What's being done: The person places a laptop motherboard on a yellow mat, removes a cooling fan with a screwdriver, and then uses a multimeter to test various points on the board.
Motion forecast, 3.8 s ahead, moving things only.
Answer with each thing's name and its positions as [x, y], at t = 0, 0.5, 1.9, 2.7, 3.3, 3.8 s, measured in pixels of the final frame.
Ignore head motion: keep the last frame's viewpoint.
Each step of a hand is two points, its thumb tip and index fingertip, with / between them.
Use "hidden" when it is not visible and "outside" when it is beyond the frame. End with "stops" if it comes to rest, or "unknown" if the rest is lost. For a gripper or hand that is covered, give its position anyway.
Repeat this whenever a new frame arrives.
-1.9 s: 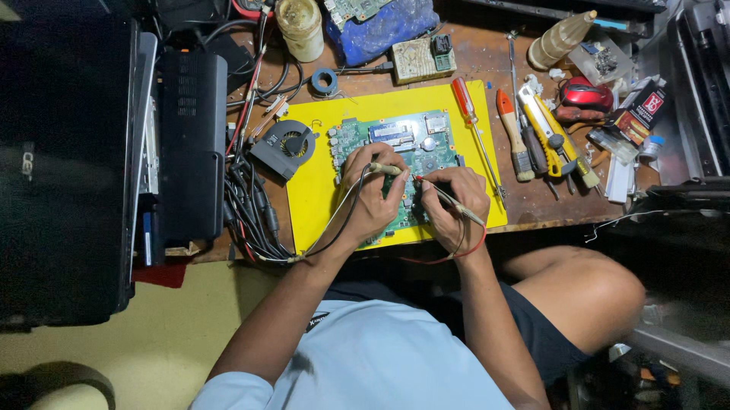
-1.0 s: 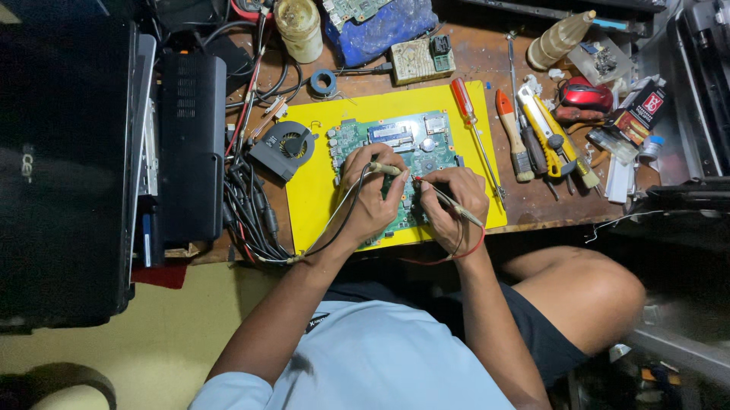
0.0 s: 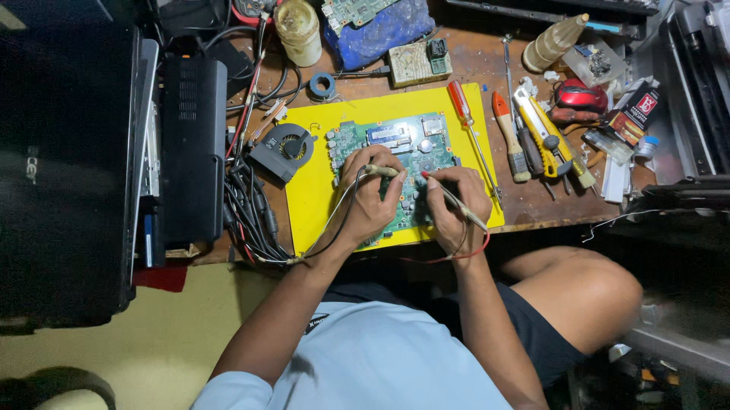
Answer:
multimeter probe with black lead: [382, 171] [324, 180] [377, 195] stops
multimeter probe with red lead: [454, 199] [481, 199] [464, 234] [471, 245] [472, 258] [464, 267]
left hand: [402, 174]/[398, 174] [354, 175]/[350, 175] [406, 189]/[403, 186] stops
right hand: [431, 180]/[432, 176] [481, 175]/[474, 161] [454, 217]/[432, 185] [457, 220]/[429, 201] [463, 235]/[433, 210] [450, 247]/[422, 220]

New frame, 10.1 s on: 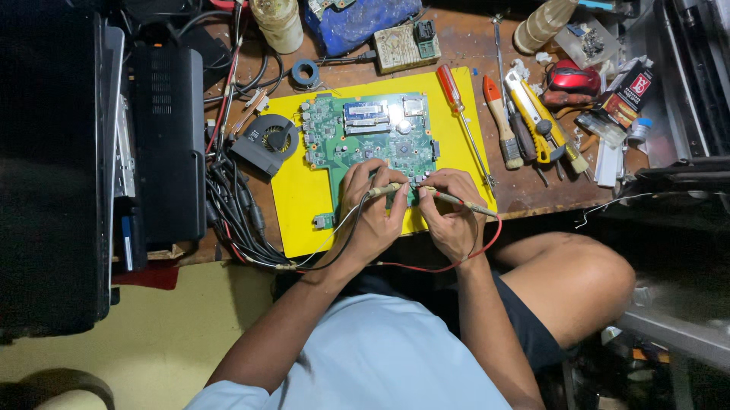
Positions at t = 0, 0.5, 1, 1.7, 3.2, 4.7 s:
multimeter probe with red lead: [459, 202] [454, 204] [458, 206] [458, 205] [456, 196] [477, 198]
right hand: [421, 187]/[422, 183] [418, 189]/[420, 185] [422, 187]/[422, 186] [420, 189]/[422, 187] [422, 176]/[424, 172] [446, 175]/[448, 170]

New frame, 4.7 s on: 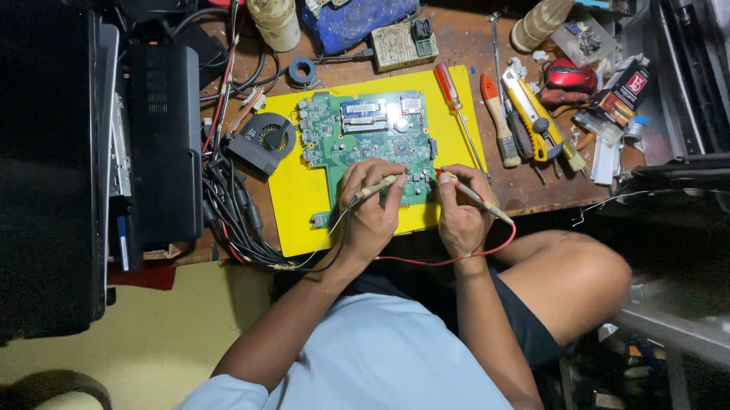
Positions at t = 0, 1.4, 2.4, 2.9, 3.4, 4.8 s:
multimeter probe with black lead: [375, 188] [399, 194] [397, 193] [400, 193] stops
left hand: [404, 177]/[402, 171] [420, 191]/[420, 185] stops
right hand: [443, 174]/[445, 169] [443, 184]/[441, 187] stops

